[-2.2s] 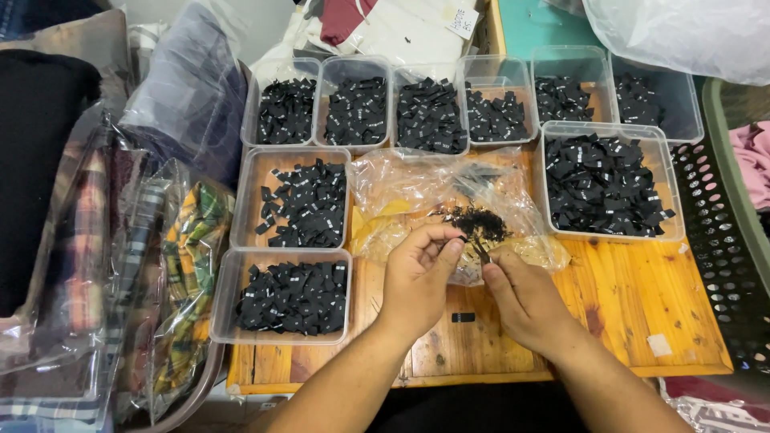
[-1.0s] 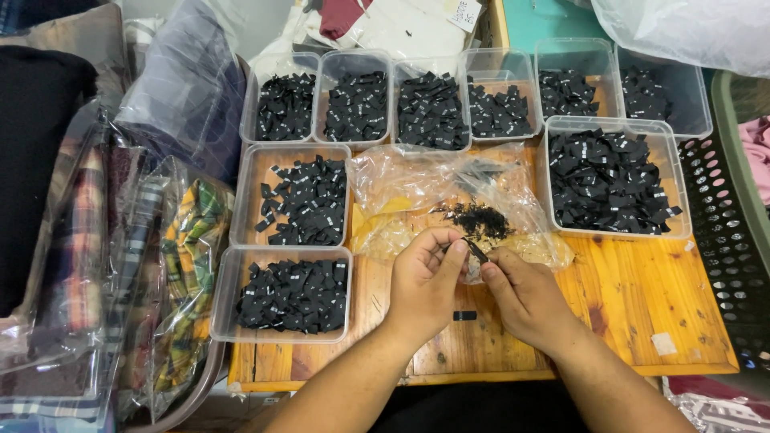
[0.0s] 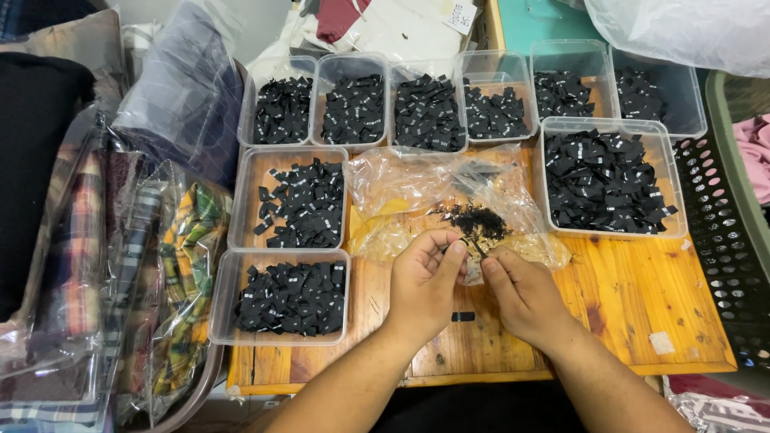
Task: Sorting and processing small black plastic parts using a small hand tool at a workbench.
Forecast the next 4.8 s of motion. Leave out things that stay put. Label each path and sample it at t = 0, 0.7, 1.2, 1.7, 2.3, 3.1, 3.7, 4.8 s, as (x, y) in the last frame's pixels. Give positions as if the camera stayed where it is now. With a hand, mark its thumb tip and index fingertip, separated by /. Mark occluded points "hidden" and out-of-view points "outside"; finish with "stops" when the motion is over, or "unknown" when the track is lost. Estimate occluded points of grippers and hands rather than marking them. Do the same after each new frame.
small black thread snips: (481, 253) (486, 248) (497, 250) (490, 250) (481, 255) (476, 257) stops
left hand: (458, 245)/(465, 245) (449, 243)/(449, 226) (453, 244)/(448, 237) (461, 246)/(462, 236) (459, 244)/(457, 235) (459, 245)/(443, 224) stops
right hand: (492, 260)/(483, 279) (497, 262)/(486, 251) (507, 258)/(486, 254) (497, 259)/(480, 274) (490, 264)/(476, 280) stops

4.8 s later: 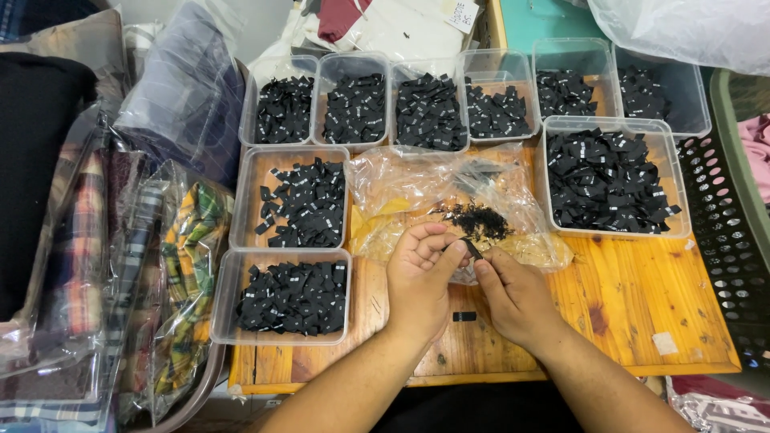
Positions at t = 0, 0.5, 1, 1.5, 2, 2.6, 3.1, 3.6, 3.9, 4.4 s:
left hand: (461, 244)/(442, 228) (462, 244)/(443, 228) (463, 245)/(444, 230) (463, 245)/(445, 232) (460, 243)/(451, 235) (464, 249)/(457, 244) (464, 250)/(459, 244) (464, 249)/(458, 244) (464, 247)/(458, 242) (458, 243)/(454, 235)
right hand: (481, 263)/(476, 278) (494, 256)/(480, 286) (491, 259)/(476, 285) (490, 257)/(477, 284) (498, 255)/(475, 277) (488, 260)/(474, 281) (489, 261)/(478, 283) (485, 260)/(477, 280) (491, 258)/(478, 285) (488, 256)/(478, 262)

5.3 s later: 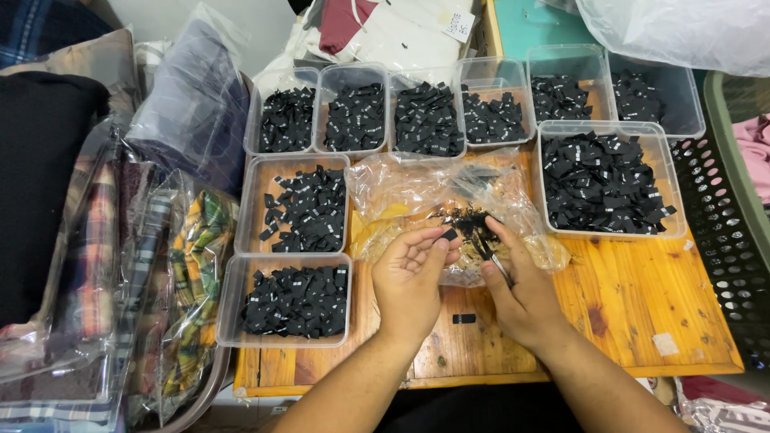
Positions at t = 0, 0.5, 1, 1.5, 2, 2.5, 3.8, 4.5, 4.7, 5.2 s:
small black thread snips: (492, 256) (510, 265) (510, 263) (504, 266) (503, 272) (530, 268) (525, 260) (521, 261) (516, 263) (517, 248)
small black size label: (449, 235) (451, 243) (431, 245) (384, 158) hidden hidden hidden hidden hidden hidden
small black size label: (464, 319) (464, 319) (464, 319) (464, 319) (464, 319) hidden (483, 258) stops
left hand: (444, 242)/(441, 230) (443, 253)/(437, 241) (420, 257)/(423, 243) (406, 152)/(415, 144) (420, 155)/(427, 136) (447, 342)/(463, 316) (479, 265)/(474, 246) (466, 253)/(480, 250) (469, 257)/(472, 245) (475, 270)/(484, 264)
right hand: (490, 267)/(488, 225) (489, 264)/(492, 242) (498, 270)/(493, 233) (487, 270)/(482, 241) (485, 270)/(482, 244) (510, 262)/(511, 242) (498, 263)/(495, 252) (494, 260)/(492, 252) (491, 258)/(488, 245) (491, 262)/(486, 255)

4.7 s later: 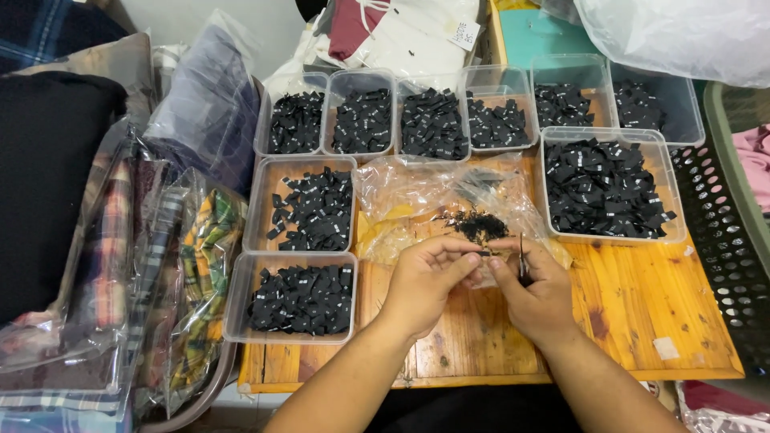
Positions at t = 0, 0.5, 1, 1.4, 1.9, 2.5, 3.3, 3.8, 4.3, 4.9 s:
small black thread snips: (522, 262) (523, 249) (519, 257) (520, 257) (518, 255) (495, 256) (475, 259) stops
small black size label: (486, 253) (489, 257) (486, 257) (485, 257) (487, 259) (463, 241) stops
left hand: (476, 256)/(479, 244) (482, 267)/(492, 261) (489, 266)/(491, 254) (483, 260)/(486, 252) (484, 262)/(487, 256) (456, 243)/(462, 242) (460, 245)/(462, 241) (459, 246)/(461, 243) (458, 245)/(461, 242) (466, 250)/(466, 245)
right hand: (497, 257)/(494, 245) (497, 261)/(492, 255) (495, 263)/(493, 255) (496, 263)/(492, 257) (495, 262)/(491, 264) (501, 263)/(476, 275) (488, 269)/(476, 293) stops

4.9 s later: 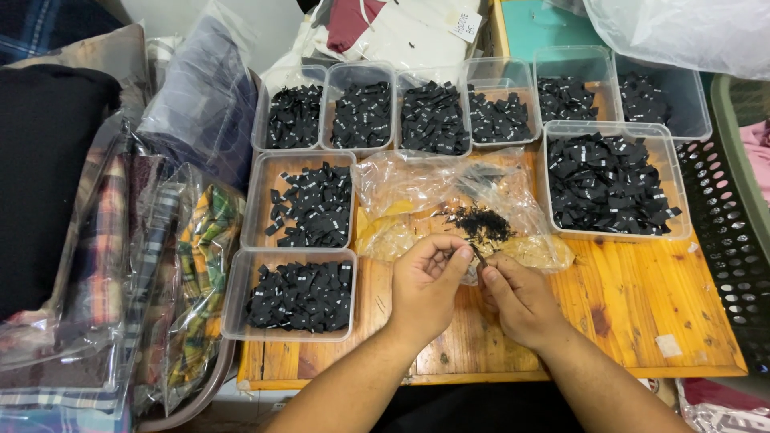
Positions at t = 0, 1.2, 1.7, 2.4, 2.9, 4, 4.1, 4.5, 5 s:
small black thread snips: (480, 256) (481, 260) (479, 259) (478, 257) (479, 257) (491, 254) (497, 253) (520, 258) (525, 260)
left hand: (470, 251)/(471, 246) (470, 253)/(472, 249) (470, 252)/(472, 249) (466, 251)/(468, 247) (468, 249)/(470, 246) (468, 253)/(470, 240) (466, 256)/(473, 238) (441, 260)/(469, 238) (454, 261)/(479, 244)
right hand: (493, 267)/(479, 290) (492, 266)/(480, 287) (490, 267)/(480, 289) (488, 265)/(480, 292) (489, 267)/(476, 292) (500, 261)/(486, 286) (508, 257)/(490, 278) (496, 266)/(499, 262) (503, 262)/(499, 237)

